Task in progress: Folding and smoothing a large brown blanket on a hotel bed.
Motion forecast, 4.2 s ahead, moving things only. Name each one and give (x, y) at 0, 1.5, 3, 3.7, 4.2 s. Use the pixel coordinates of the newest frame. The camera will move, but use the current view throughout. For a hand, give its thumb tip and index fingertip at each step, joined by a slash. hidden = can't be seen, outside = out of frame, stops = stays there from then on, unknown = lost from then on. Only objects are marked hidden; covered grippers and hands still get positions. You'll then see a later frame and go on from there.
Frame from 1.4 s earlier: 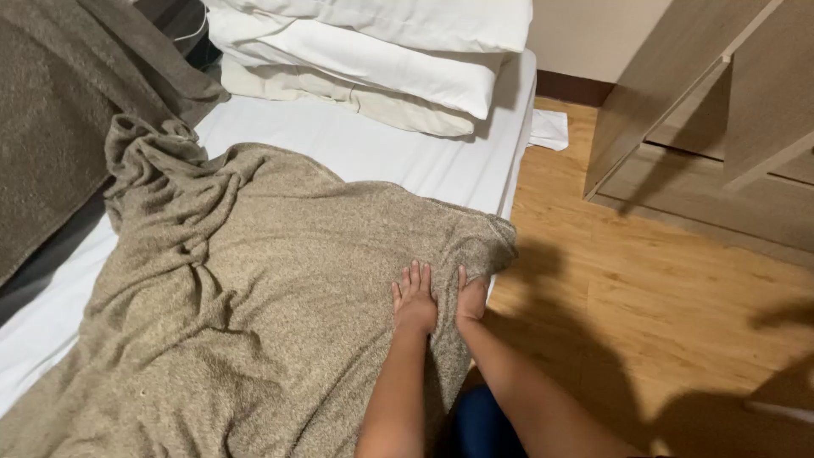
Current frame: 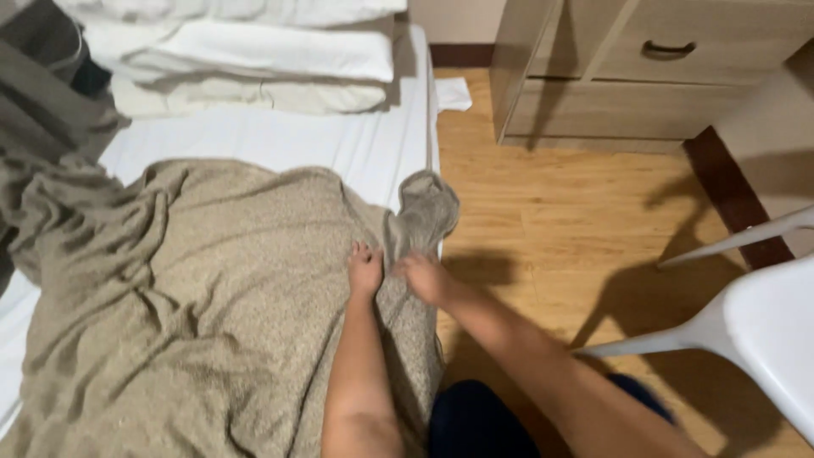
large brown blanket: (235, 312) (250, 175) (243, 154) (369, 103) (348, 63)
left hand: (380, 251)/(375, 249) (459, 59)/(453, 83) (462, 39)/(464, 16) outside outside
right hand: (412, 279)/(392, 274) (475, 115)/(470, 118) outside (463, 146)/(445, 154) outside

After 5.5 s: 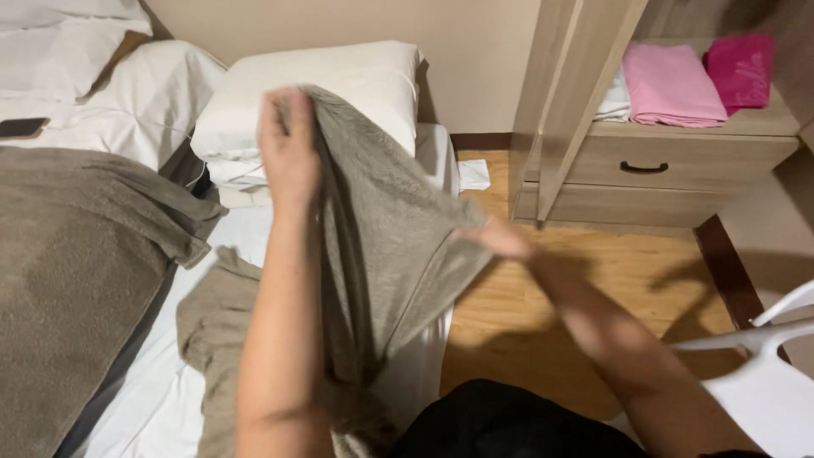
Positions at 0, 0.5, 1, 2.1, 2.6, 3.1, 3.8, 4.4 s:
large brown blanket: (362, 274) (375, 309) (371, 252) (375, 324) (377, 324) (380, 329) (327, 351) (379, 329)
left hand: (300, 93)/(302, 91) (460, 188)/(463, 184) (281, 113)/(274, 113) (422, 197)/(416, 187) (401, 225)/(395, 221) (413, 277)/(398, 263) (404, 274)/(372, 255) (367, 166)/(365, 159)
right hand: (449, 231)/(449, 206) (452, 229)/(445, 213) (518, 137)/(503, 139) (417, 221)/(424, 180) (452, 191)/(451, 178) (456, 151)/(454, 145) (394, 143)/(408, 129) (402, 246)/(392, 203)

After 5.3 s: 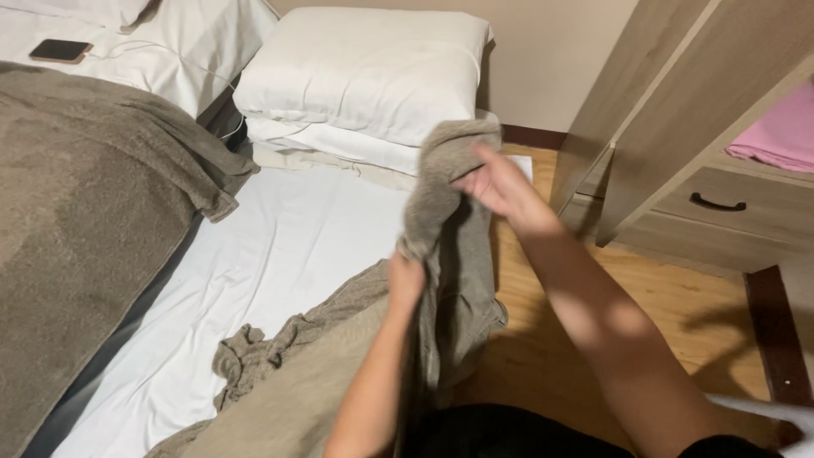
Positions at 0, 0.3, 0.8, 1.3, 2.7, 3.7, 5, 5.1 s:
large brown blanket: (413, 337) (403, 328) (420, 308) (415, 287) (441, 353) (353, 316) (373, 349) (373, 348)
left hand: (415, 245)/(419, 247) (401, 167)/(415, 167) (459, 194)/(420, 181) (364, 177)/(374, 175) (436, 226)/(453, 218) (194, 169)/(217, 153) (346, 269)/(349, 252) (338, 282)/(338, 261)
right hand: (475, 145)/(455, 149) (444, 231)/(434, 199) (485, 142)/(477, 127) (512, 137)/(507, 120) (452, 323)/(435, 290) (451, 306)/(451, 283) (481, 304)/(485, 289) (502, 281)/(513, 266)

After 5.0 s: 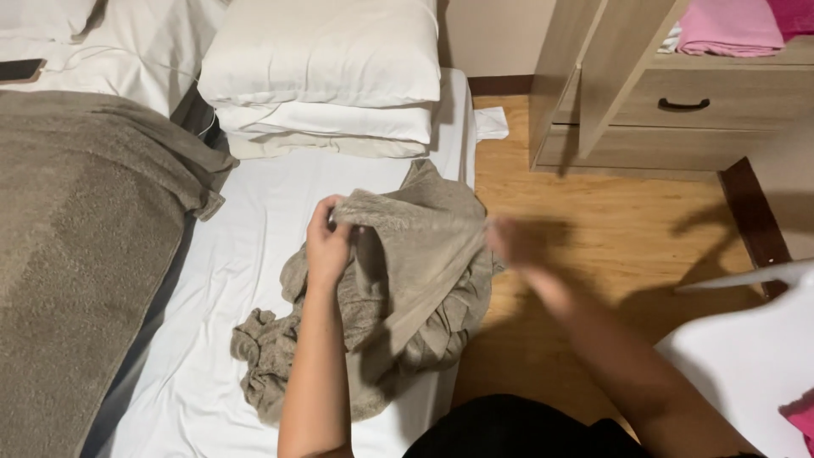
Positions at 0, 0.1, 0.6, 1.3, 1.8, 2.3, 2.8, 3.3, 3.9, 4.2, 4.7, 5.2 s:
large brown blanket: (388, 293) (388, 287) (397, 292) (379, 286) (372, 298) (397, 295) (386, 287) (389, 284) (390, 286) (382, 285) (391, 288) (391, 304)
left hand: (350, 219)/(350, 202) (345, 234)/(341, 213) (362, 224)/(352, 200) (390, 312)/(394, 316) (431, 288)/(429, 274) (398, 264)/(395, 251) (467, 305)/(474, 293) (435, 314)/(437, 306) (429, 328)/(433, 321) (420, 312)/(410, 293) (393, 306)/(390, 288) (346, 325)/(346, 307)
right hand: (481, 237)/(484, 224) (497, 205)/(506, 190) (480, 274)/(480, 255) (474, 273)/(454, 261) (451, 304)/(442, 272) (522, 243)/(514, 230) (473, 323)/(472, 311) (491, 326)/(488, 319) (443, 310)/(432, 304) (436, 326)/(425, 324) (453, 304)/(442, 281) (441, 250)/(429, 248)

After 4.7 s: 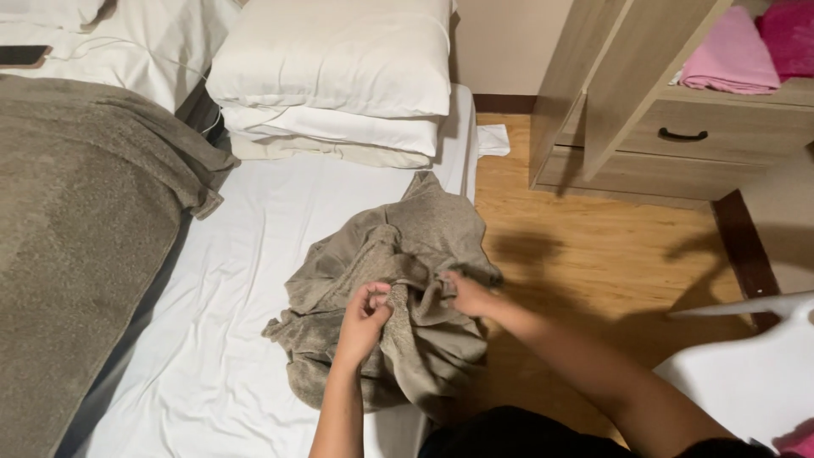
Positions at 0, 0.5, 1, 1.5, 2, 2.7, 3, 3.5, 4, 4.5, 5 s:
large brown blanket: (388, 290) (388, 306) (379, 312) (387, 307) (389, 310) (395, 313) (386, 301) (403, 311) (380, 270) (401, 300) (387, 280)
left hand: (389, 308)/(387, 290) (342, 326)/(343, 307) (396, 275)/(363, 239) (322, 224)/(325, 199) (373, 222)/(370, 203) (403, 224)/(398, 199) (317, 152)/(321, 142) (406, 212)/(400, 171) (238, 100)/(242, 73) (435, 196)/(434, 138) (310, 114)/(316, 90)
right hand: (449, 309)/(439, 285) (439, 253)/(428, 251) (364, 261)/(363, 250) (402, 257)/(414, 251) (372, 211)/(370, 190) (382, 203)/(375, 196) (409, 257)/(434, 259) (403, 204)/(398, 193) (474, 230)/(478, 227) (441, 183)/(435, 164) (453, 277)/(460, 267)

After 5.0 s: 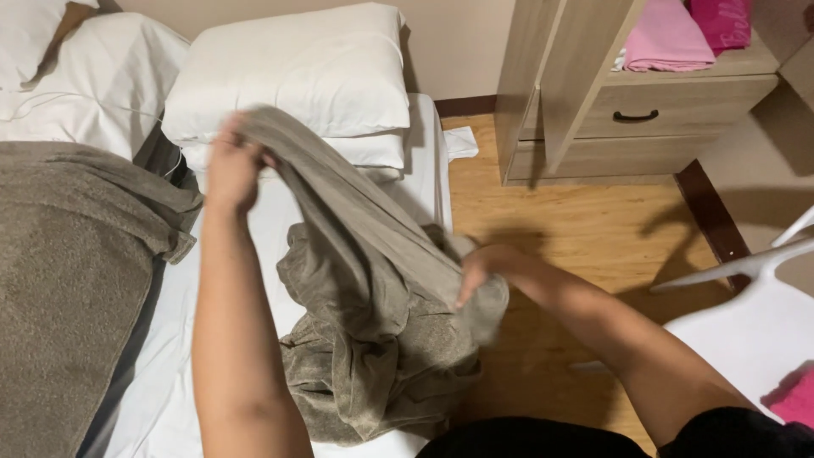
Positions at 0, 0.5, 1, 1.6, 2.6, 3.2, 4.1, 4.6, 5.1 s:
large brown blanket: (375, 299) (384, 283) (395, 304) (388, 322) (402, 278) (378, 308) (376, 311) (382, 308) (404, 328)
left hand: (276, 147)/(278, 123) (291, 165)/(285, 151) (359, 199)/(350, 180) (422, 265)/(411, 251) (325, 171)/(314, 169) (407, 362)/(401, 341) (412, 336)/(405, 324) (417, 343)/(413, 323) (394, 351)/(389, 339)
right hand: (440, 286)/(447, 275) (497, 176)/(497, 185) (512, 196)/(522, 180) (455, 209)/(446, 202) (452, 141)/(456, 107) (468, 352)/(464, 337) (440, 361)/(432, 352) (466, 273)/(462, 266) (466, 350)/(458, 310)

